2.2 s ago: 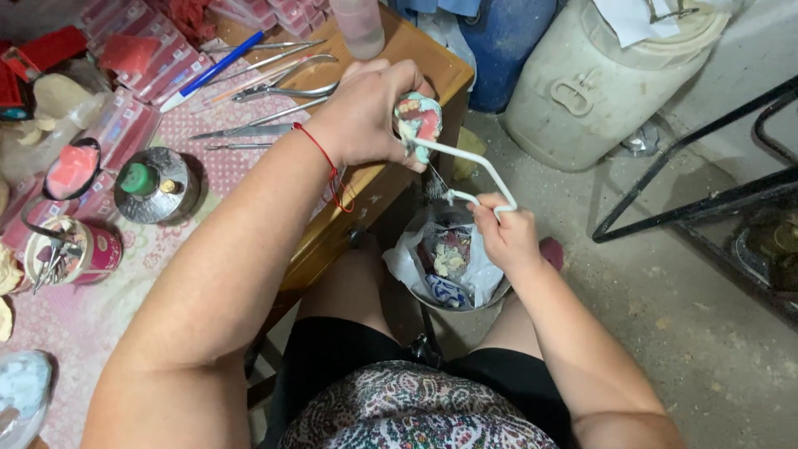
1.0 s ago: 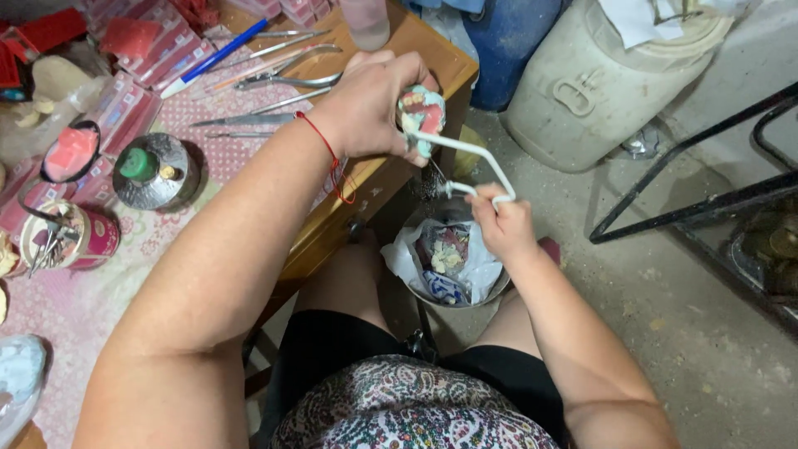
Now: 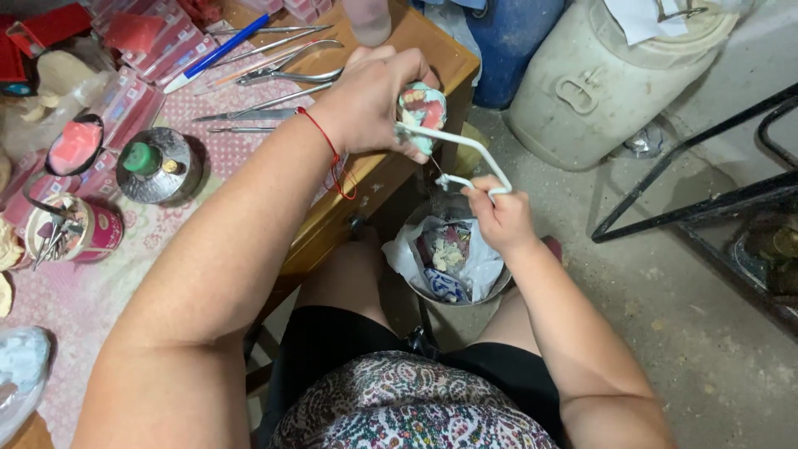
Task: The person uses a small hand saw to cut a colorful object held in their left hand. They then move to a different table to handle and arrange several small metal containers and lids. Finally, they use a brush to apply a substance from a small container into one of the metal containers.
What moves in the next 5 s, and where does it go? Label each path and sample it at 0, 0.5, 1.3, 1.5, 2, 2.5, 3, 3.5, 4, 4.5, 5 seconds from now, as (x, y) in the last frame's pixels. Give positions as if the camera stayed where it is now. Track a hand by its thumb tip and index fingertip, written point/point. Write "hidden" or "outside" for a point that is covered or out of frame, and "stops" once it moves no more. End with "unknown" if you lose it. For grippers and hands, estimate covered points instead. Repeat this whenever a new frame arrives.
blue and pink dental cast: (423, 112) (422, 112) (420, 112) (421, 111) (423, 113) (515, 160) (540, 183) (471, 266) (405, 267) (500, 435) (431, 331)
small white-framed hand saw: (456, 158) (464, 163) (457, 159) (458, 158) (539, 153) (639, 163) (612, 189) (656, 187) (524, 226) (380, 251) (356, 241)
wooden desk drawer: (348, 220) (348, 220) (348, 220) (348, 220) (348, 220) (348, 220) (348, 220) (348, 220) (358, 207) (398, 277) (376, 241)
left hand: (422, 169)/(428, 91) (422, 169)/(429, 91) (423, 169)/(429, 90) (423, 170)/(429, 91) (421, 165)/(432, 85) (503, 158)/(520, 160) (525, 183)/(539, 184) (475, 272)/(470, 248) (417, 298)/(398, 247) outside/(505, 398) (445, 370)/(431, 296)
right hand: (472, 188)/(467, 194) (478, 193)/(472, 199) (476, 190)/(469, 195) (476, 189)/(470, 194) (534, 198)/(526, 199) (620, 243)/(618, 217) (609, 265)/(599, 249) (639, 258)/(623, 239) (558, 292)/(548, 289) (436, 272)/(413, 221) (545, 229)/(530, 210)

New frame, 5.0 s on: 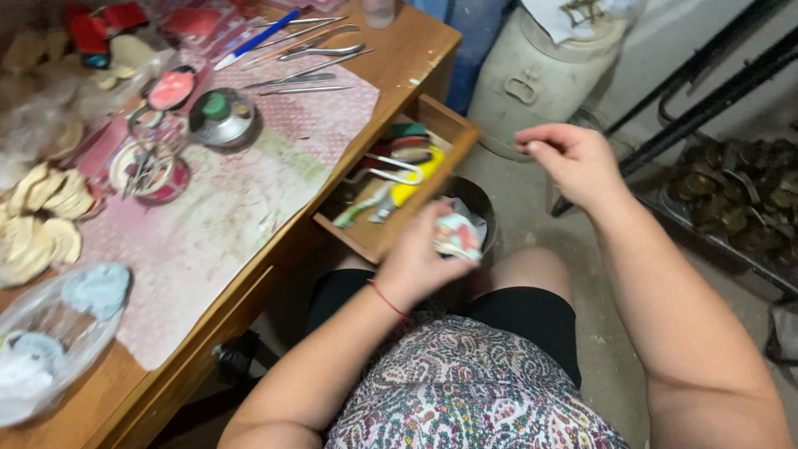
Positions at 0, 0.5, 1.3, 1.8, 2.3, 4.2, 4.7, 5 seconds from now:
blue and pink dental cast: (458, 237) (393, 206) (429, 198) (508, 196) (631, 112) outside outside outside
wooden desk drawer: (399, 181) (377, 168) (369, 166) stops
left hand: (474, 263)/(453, 211) (414, 227)/(391, 184) (452, 224)/(430, 173) (514, 224)/(517, 171) (592, 99)/(605, 75) (690, 199)/(669, 181) outside outside
right hand: (530, 147)/(517, 134) (603, 193)/(595, 183) (574, 210)/(568, 199) (561, 176)/(537, 159) (665, 90)/(649, 89) outside outside outside

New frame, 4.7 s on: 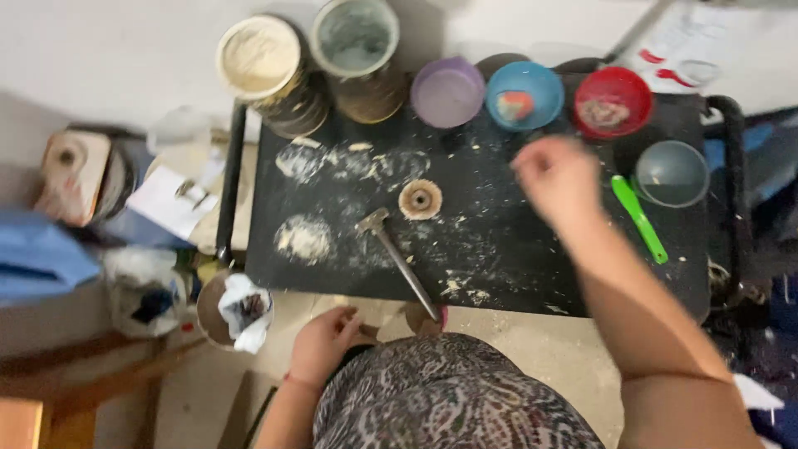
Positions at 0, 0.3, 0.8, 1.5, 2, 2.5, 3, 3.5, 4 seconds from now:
round polishing brush wheel: (420, 200) (419, 204) (295, 294) (94, 185) (92, 170) stops
small metal hammer: (398, 259) (398, 259) (398, 259) (408, 253) (414, 249) (400, 246) (256, 330) (135, 435) outside
left hand: (360, 320)/(355, 311) (387, 327)/(388, 311) (280, 300)/(279, 286) (74, 195)/(68, 192) (218, 312)/(216, 331) (250, 315)/(244, 341) (170, 429)/(172, 427) outside outside
right hand: (520, 160)/(521, 162) (413, 230)/(421, 182) (289, 326)/(240, 304) (302, 268)/(303, 231) (422, 258)/(439, 286) (420, 293)/(431, 265) (281, 345)/(300, 346) (156, 436)/(174, 414) outside

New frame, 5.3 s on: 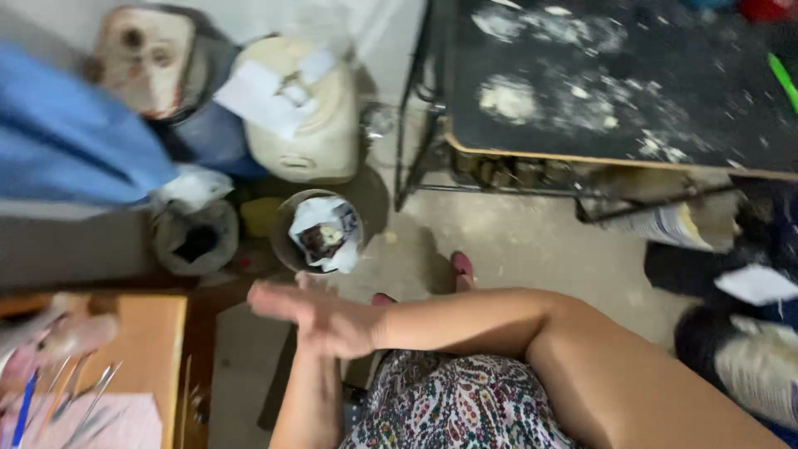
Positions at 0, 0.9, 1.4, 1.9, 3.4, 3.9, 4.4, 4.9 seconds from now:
metal flask screw clamp: hidden hidden hidden hidden (694, 76) (688, 63) (674, 68) (658, 74)
brass dental flask upper part: hidden hidden hidden hidden (687, 83) (679, 74) (667, 76) (654, 79)
left hand: (307, 326)/(261, 291) (483, 273)/(497, 277) (521, 318)/(508, 310) (507, 340)/(503, 339) (622, 149)/(610, 114) (609, 125)/(602, 129) (387, 234)/(379, 233) (648, 132)/(639, 81)
right hand: (292, 288)/(277, 263) (568, 211)/(568, 215) (540, 213)/(542, 219) (530, 144)/(526, 148) (723, 54)/(704, 68) (709, 52)/(708, 54) unknown

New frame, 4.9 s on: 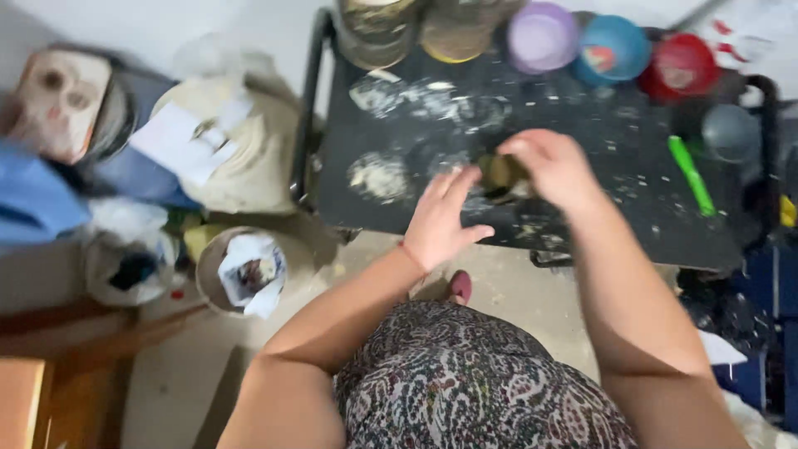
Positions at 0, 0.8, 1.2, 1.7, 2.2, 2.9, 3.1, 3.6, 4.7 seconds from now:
metal flask screw clamp: (505, 171) (508, 176) (507, 185) (503, 172) (512, 165) (430, 145) (387, 191) (411, 256) outside
brass dental flask upper part: (501, 176) (523, 186) (523, 192) (527, 185) (531, 181) (520, 187) (502, 172) (712, 251) outside
left hand: (489, 231)/(479, 181) (512, 182)/(508, 149) (515, 186)/(506, 154) (513, 184)/(504, 148) (522, 184)/(507, 153) (449, 147)/(430, 145) (396, 194)/(392, 191) (415, 263)/(423, 256) outside
right hand: (510, 144)/(507, 143) (522, 153)/(519, 142) (518, 163)/(520, 163) (528, 170)/(541, 172) (582, 166)/(587, 151) (508, 220)/(523, 161) (488, 209)/(506, 149) (727, 273)/(682, 225) outside

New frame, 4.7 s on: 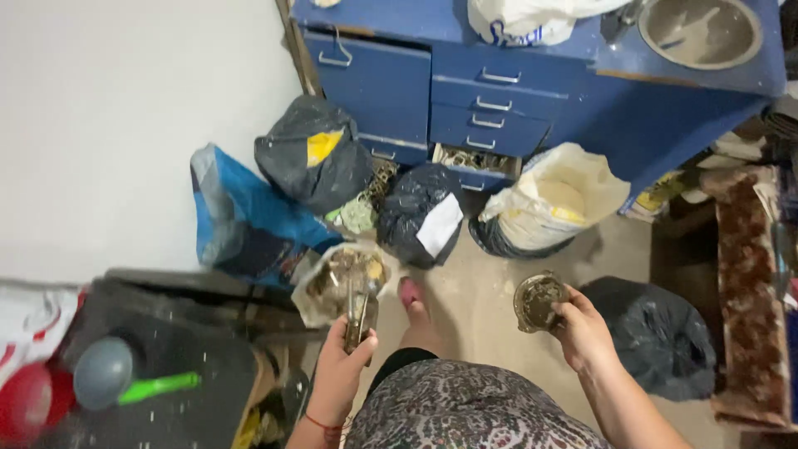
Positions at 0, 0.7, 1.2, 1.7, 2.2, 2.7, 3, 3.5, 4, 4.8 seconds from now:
metal flask screw clamp: (359, 309) (341, 37) outside outside outside hidden hidden hidden hidden hidden
brass dental flask upper part: (540, 302) (420, 34) outside outside outside hidden hidden hidden hidden hidden
left hand: (373, 332)/(370, 330) (349, 38)/(344, 43) outside outside (379, 210)/(378, 210) (394, 331)/(389, 332) outside outside outside outside
right hand: (555, 306)/(552, 285) (428, 42)/(438, 45) outside outside/(406, 3) (438, 111)/(452, 123) (399, 198)/(405, 198) (390, 336)/(376, 330) outside (293, 421)/(296, 412) (297, 419)/(312, 403)

